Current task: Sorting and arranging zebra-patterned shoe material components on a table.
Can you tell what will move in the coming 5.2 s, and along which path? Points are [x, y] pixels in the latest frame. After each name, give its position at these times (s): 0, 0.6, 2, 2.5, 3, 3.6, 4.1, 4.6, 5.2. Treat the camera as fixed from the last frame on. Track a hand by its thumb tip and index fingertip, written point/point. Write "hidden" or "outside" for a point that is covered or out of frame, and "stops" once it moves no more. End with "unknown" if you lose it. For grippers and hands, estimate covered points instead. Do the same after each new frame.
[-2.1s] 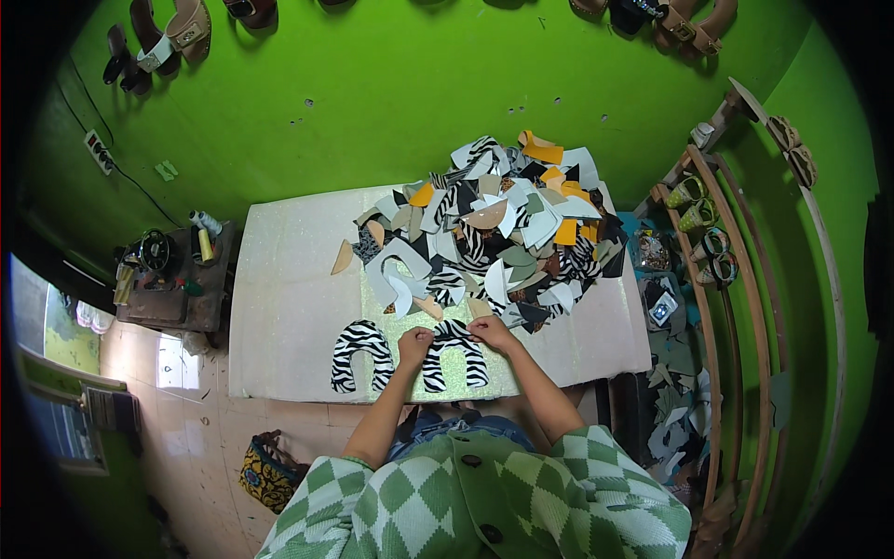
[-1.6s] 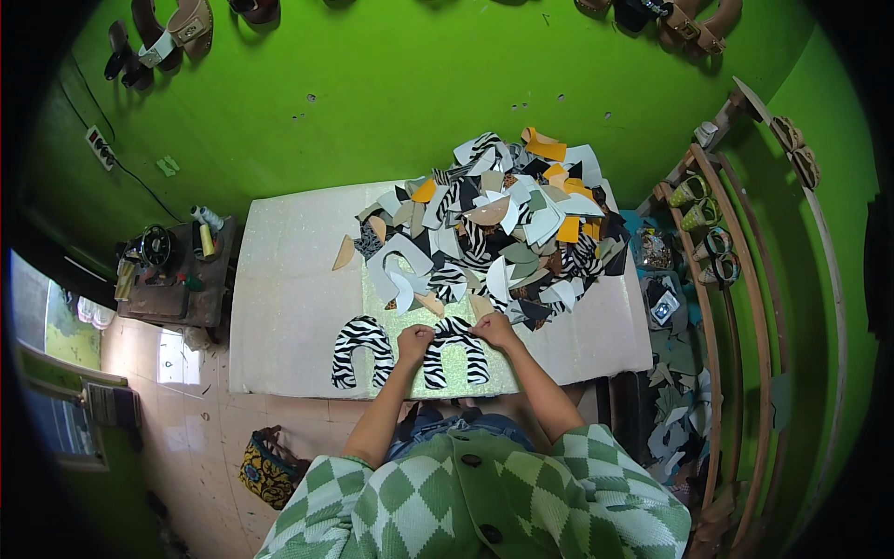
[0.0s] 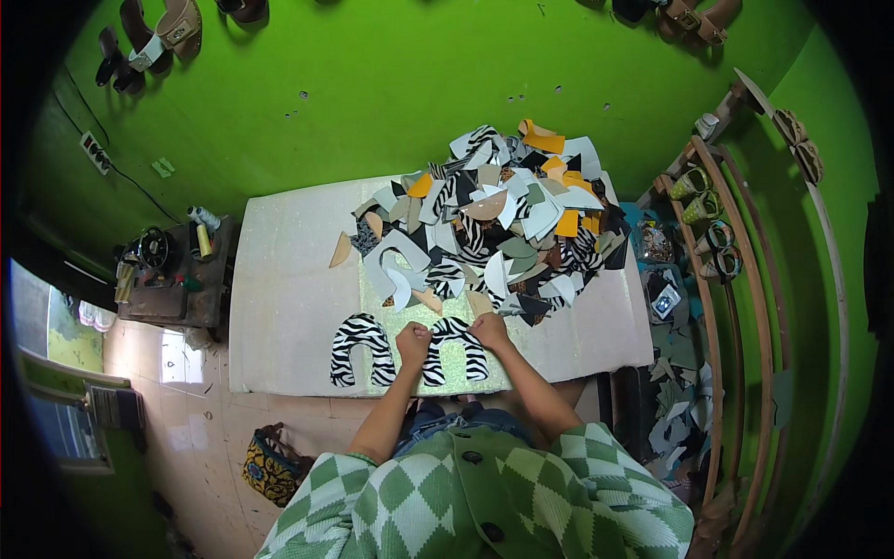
left hand: [431, 334]/[425, 332] [431, 334]/[426, 332] [452, 363]/[441, 338] [450, 362]/[441, 337] [455, 356]/[452, 335] [436, 360]/[429, 340] [444, 361]/[435, 339] [437, 355]/[423, 335] [440, 352]/[430, 340]
right hand: [466, 331]/[475, 332] [467, 333]/[477, 331] [466, 350]/[456, 334] [487, 344]/[479, 331] [481, 349]/[470, 332] [482, 351]/[469, 334] [470, 348]/[458, 333] [476, 343]/[473, 329] [467, 341]/[474, 331]

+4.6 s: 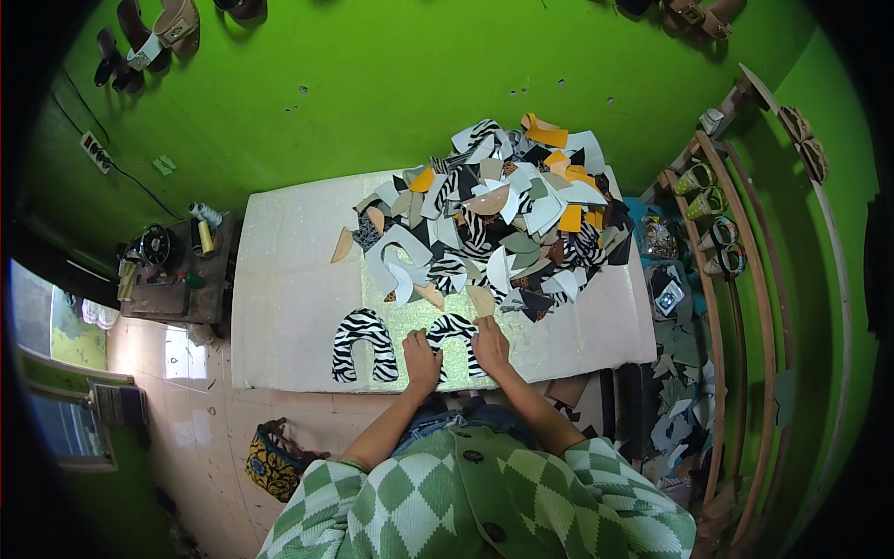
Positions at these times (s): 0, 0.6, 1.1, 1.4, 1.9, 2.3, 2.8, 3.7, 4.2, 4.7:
zebra-print U-shaped shoe upper: [455, 334] [453, 341] [398, 340] [361, 342] stops
zebra-print half-moon piece: [453, 323] [452, 328] [399, 324] [362, 324] stops
zebra-print U-shaped shoe upper: hidden hidden hidden hidden hidden hidden hidden hidden [491, 147] [482, 168]
left hand: [439, 351]/[425, 331] [442, 348]/[432, 336] [381, 335]/[381, 331] [346, 338]/[342, 332] [346, 336]/[341, 330] [359, 349]/[353, 326] [360, 348]/[352, 326] [472, 242]/[467, 221] [497, 165]/[474, 141] [474, 177]/[476, 178]
right hand: [478, 339]/[475, 325] [469, 337]/[476, 327] [424, 327]/[424, 325] [386, 332]/[387, 327] [388, 328]/[389, 324] [383, 352]/[374, 330] [384, 350]/[374, 328] [570, 232]/[572, 213] [509, 210]/[511, 181] [483, 195]/[494, 188]

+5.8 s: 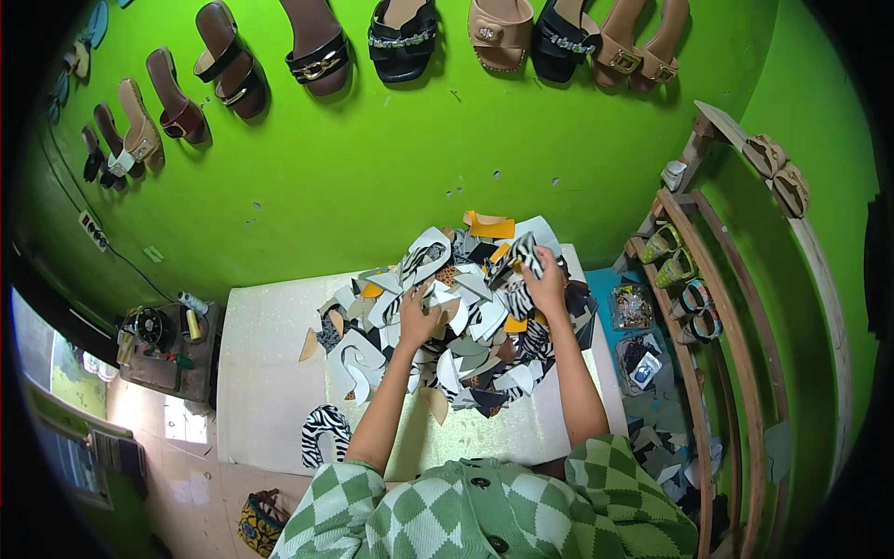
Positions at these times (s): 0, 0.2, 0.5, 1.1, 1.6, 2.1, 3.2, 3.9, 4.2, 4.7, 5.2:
zebra-print U-shaped shoe upper: [528, 260] [554, 270] [459, 372] [397, 421] [401, 422] stops
zebra-print half-moon piece: hidden hidden hidden [402, 371] [402, 371] [402, 371] [397, 386] [398, 387] stops
left hand: [438, 309]/[423, 286] [430, 321]/[413, 301] [432, 368]/[438, 350] [394, 437]/[377, 419] [399, 436]/[381, 420] [402, 428]/[378, 412] [386, 386]/[384, 387] [399, 402]/[400, 398] [396, 416]/[397, 411] [397, 422]/[397, 416] [386, 398]/[383, 390]
right hand: [525, 268]/[535, 251] [551, 275]/[563, 258] [474, 375]/[466, 359] [414, 429]/[415, 413] [418, 428]/[419, 414] [416, 407]/[417, 395] [439, 377]/[451, 364] [404, 404]/[405, 404] [410, 394]/[412, 397] [413, 401]/[416, 396] [411, 399]/[410, 390]

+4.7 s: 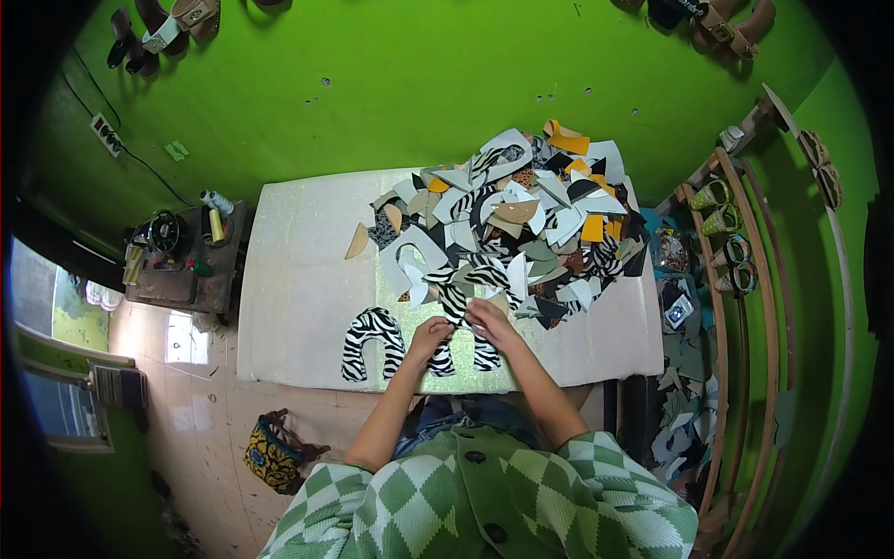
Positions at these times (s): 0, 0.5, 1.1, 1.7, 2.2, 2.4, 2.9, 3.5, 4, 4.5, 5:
left hand: [452, 329]/[451, 323] [444, 302]/[440, 294] [440, 319]/[436, 314] [442, 317]/[436, 313] [442, 318]/[434, 317] [442, 319]/[434, 317] [441, 324]/[439, 320] [449, 342]/[450, 327] stops
right hand: [471, 307]/[470, 303] [468, 305]/[466, 296] [480, 318]/[485, 311] [478, 314]/[482, 310] [478, 316]/[483, 312] [479, 316]/[483, 312] [482, 321]/[484, 315] [480, 341]/[473, 325] [473, 338]/[468, 324] [471, 335]/[463, 320] [486, 333]/[478, 321]

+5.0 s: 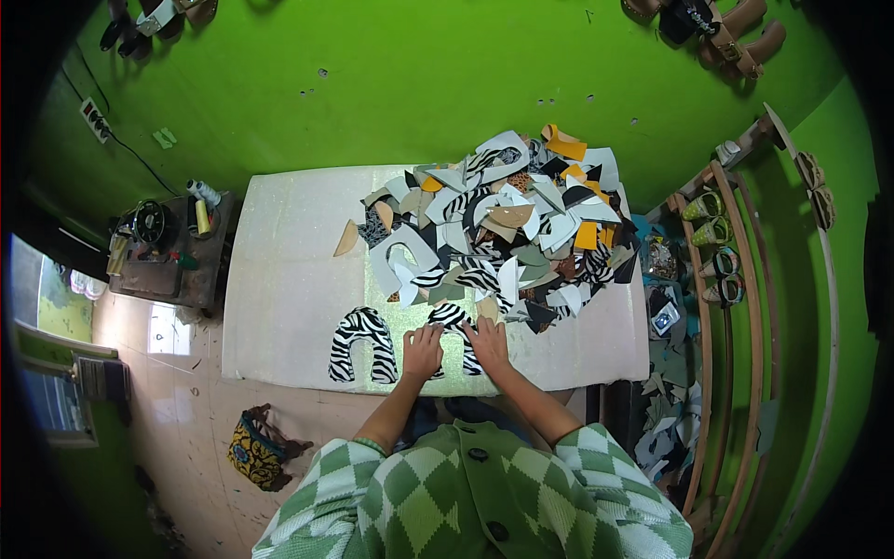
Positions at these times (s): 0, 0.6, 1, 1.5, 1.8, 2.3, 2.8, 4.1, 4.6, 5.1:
zebra-print U-shaped shoe upper: [453, 327] [453, 327] [453, 327] [453, 327] [453, 327] [453, 329] [453, 331] [358, 340] stops
zebra-print half-moon piece: [448, 313] [448, 313] [448, 313] [448, 313] [448, 313] [451, 315] [452, 318] [357, 322] stops
left hand: [438, 345]/[441, 327] [443, 345]/[449, 325] [443, 341]/[442, 325] [423, 348]/[419, 328] [427, 348]/[430, 326] [435, 335]/[427, 321] [432, 331]/[426, 318] [340, 335]/[328, 327] [356, 348]/[339, 333] [368, 338]/[343, 319]
right hand: [474, 336]/[467, 323] [470, 337]/[461, 323] [465, 333]/[460, 326] [468, 335]/[461, 325] [467, 339]/[458, 326] [482, 332]/[479, 319] [469, 329]/[472, 319] [384, 336]/[387, 326] [378, 349]/[390, 322] [413, 330]/[420, 316]

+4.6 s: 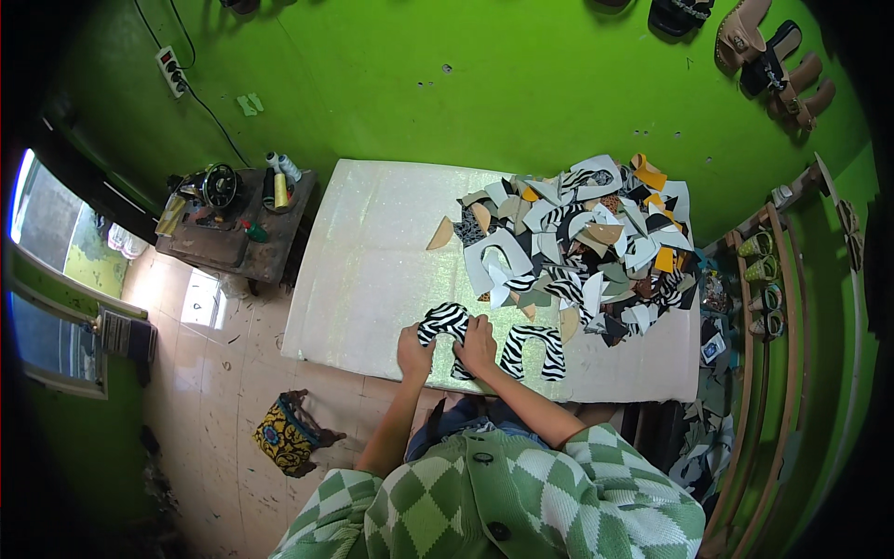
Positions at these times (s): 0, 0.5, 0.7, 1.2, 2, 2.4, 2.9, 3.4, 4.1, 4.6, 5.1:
zebra-print half-moon piece: [521, 281] [521, 281] [521, 281] [521, 281] [521, 281] [521, 281] [519, 285] [524, 311] [535, 326] stops
left hand: [434, 342]/[419, 326] [451, 333]/[428, 311] [472, 330]/[458, 306] [443, 336]/[429, 309] [434, 341]/[417, 321] [465, 315]/[454, 291] [503, 288]/[497, 289] [512, 331]/[510, 326] [516, 326]/[511, 322] [510, 326]/[503, 321] [510, 325]/[501, 320]
right hand: [457, 345]/[473, 320] [496, 330]/[504, 318] [531, 332]/[534, 321] [540, 333]/[541, 320] [476, 332]/[473, 323] [518, 307]/[521, 290] [532, 323]/[532, 315] [530, 317]/[527, 315] [545, 330]/[547, 330] stops

